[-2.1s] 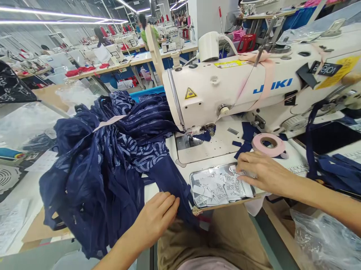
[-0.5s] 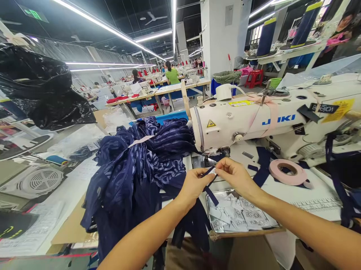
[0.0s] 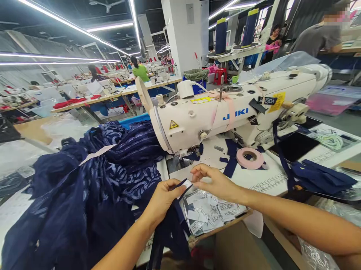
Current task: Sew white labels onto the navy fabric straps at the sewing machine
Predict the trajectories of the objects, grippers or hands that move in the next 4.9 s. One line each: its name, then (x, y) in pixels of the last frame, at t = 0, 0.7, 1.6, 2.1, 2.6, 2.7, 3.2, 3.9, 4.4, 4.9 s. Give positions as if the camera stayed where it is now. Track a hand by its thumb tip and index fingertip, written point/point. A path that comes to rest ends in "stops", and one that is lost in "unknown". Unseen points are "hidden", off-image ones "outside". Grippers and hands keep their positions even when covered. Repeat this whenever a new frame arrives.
navy fabric strap: (177, 195) (180, 180) (182, 183) (183, 182) (181, 182) (180, 182) (180, 181) (181, 187) (184, 199) (185, 200)
white label: (187, 184) hidden hidden hidden hidden hidden hidden (190, 183) (196, 194) (197, 195)
rectangular navy fabric piece: (231, 167) (229, 170) (198, 172) (198, 172) (199, 174) (202, 174) (210, 183) (207, 176) (194, 186) (196, 185)
left hand: (187, 186)/(186, 189) (184, 174)/(184, 178) (184, 179)/(184, 182) (185, 179)/(184, 182) (183, 179)/(183, 184) (183, 178)/(182, 184) (182, 178)/(182, 183) (185, 180)/(189, 183) (194, 195)/(198, 197) (196, 196)/(199, 197)
right hand: (198, 179)/(195, 175) (236, 171)/(227, 170) (199, 166)/(194, 169) (198, 173)/(201, 174) (206, 164)/(209, 168) (212, 164)/(213, 168) (221, 173)/(221, 176) (215, 168)/(218, 171) (194, 174)/(196, 179) (197, 176)/(200, 182)

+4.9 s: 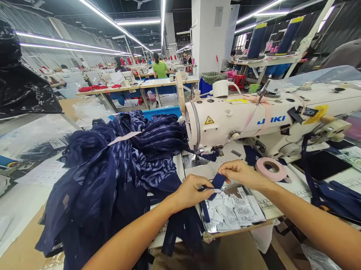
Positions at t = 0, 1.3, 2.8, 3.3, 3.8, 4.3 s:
navy fabric strap: (202, 194) (202, 194) (202, 196) (204, 184) (198, 173) (199, 172)
white label: (215, 191) (216, 191) (215, 193) (216, 182) (208, 168) (209, 165)
rectangular navy fabric piece: (218, 181) (219, 182) (219, 185) (253, 169) outside (352, 141)
left hand: (215, 192)/(217, 194) (213, 190)/(217, 192) (216, 194)/(218, 196) (215, 183)/(213, 186) (211, 173)/(205, 172) (211, 169)/(205, 170)
right hand: (219, 173)/(220, 179) (225, 180)/(224, 184) (222, 176)/(224, 181) (270, 172)/(268, 176) outside outside/(354, 151)

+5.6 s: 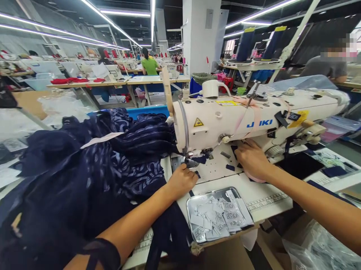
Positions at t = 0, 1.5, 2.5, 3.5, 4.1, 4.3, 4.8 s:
navy fabric strap: (192, 178) (189, 177) (190, 169) (191, 166) (188, 166) (176, 168) (187, 164)
small navy fabric scrap: (235, 152) (190, 166) (189, 162) stops
left hand: (192, 175)/(191, 181) (188, 180)/(187, 181) (190, 180)/(192, 179) (191, 174)/(191, 175) (180, 176)/(183, 174) (167, 170)/(173, 167) (185, 178)/(189, 171)
right hand: (240, 155)/(240, 159) (194, 171)/(194, 177) (203, 169)/(190, 168) (201, 164)/(190, 164) (198, 167)/(191, 165) (194, 176)/(190, 169) (196, 171)/(189, 169)

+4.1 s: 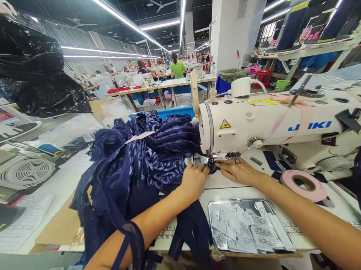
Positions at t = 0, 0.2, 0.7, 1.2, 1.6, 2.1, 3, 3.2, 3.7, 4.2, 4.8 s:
navy fabric strap: (211, 167) (199, 167) (210, 164) (210, 165) (210, 164) (209, 162) (202, 158) (202, 158) (204, 157) (204, 155) hidden
left hand: (202, 175)/(205, 174) (190, 167)/(196, 165) (208, 178)/(212, 171) (207, 179)/(212, 172) (206, 179)/(211, 172) (205, 177)/(210, 168) (204, 167)/(206, 160) (204, 167)/(207, 160) (205, 165)/(206, 160) (205, 162)/(206, 160) (197, 170)/(198, 170)
right hand: (222, 169)/(214, 166) (217, 177)/(213, 170) (219, 173)/(212, 170) (221, 174)/(214, 173) (220, 174)/(213, 172) (216, 176)/(212, 167) (227, 175)/(222, 173) (230, 172)/(222, 173) (226, 172)/(222, 175) (223, 171)/(220, 174) (229, 165)/(222, 162)

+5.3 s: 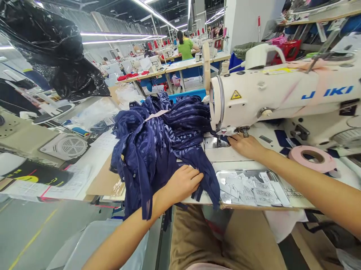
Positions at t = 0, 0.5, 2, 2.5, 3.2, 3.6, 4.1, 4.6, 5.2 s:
navy fabric strap: (197, 174) (197, 175) (216, 152) (219, 154) (214, 159) (208, 164) (208, 160) (209, 158) (211, 159)
white label: hidden hidden (235, 190) (261, 171) (234, 164) (214, 156) (239, 166) (216, 156) (217, 154)
left hand: (198, 182)/(202, 179) (194, 183)/(198, 183) (220, 153)/(214, 156) (225, 156)/(221, 161) (222, 155)/(218, 157) (217, 152)/(216, 159) (214, 152)/(212, 158) (220, 155)/(217, 158) (222, 157)/(218, 158)
right hand: (234, 142)/(229, 141) (235, 143)/(229, 141) (238, 192)/(237, 192) (252, 164)/(246, 168) (238, 157)/(239, 159) (217, 148)/(220, 153) (233, 149)/(237, 160) (225, 150)/(215, 151) (219, 149)/(220, 153)

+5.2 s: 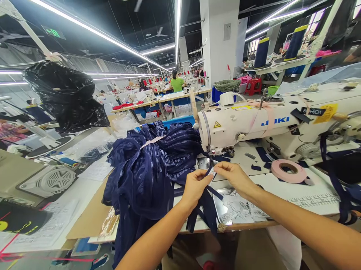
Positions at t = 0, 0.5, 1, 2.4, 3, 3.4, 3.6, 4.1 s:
navy fabric strap: (207, 178) (196, 173) (212, 169) (210, 173) (211, 172) (210, 174) (210, 174) (213, 171)
white label: (212, 173) (200, 169) hidden hidden hidden hidden hidden hidden
small navy fabric scrap: hidden hidden hidden hidden (231, 159) (217, 161) stops
left hand: (216, 175)/(214, 177) (202, 170)/(200, 173) (214, 171)/(211, 175) (210, 173)/(208, 177) (211, 174)/(209, 177) (209, 177)/(207, 179) (210, 176)/(207, 179) (210, 174)/(209, 177)
right hand: (212, 168)/(214, 172) (227, 164)/(225, 168) (254, 152)/(252, 155) unknown

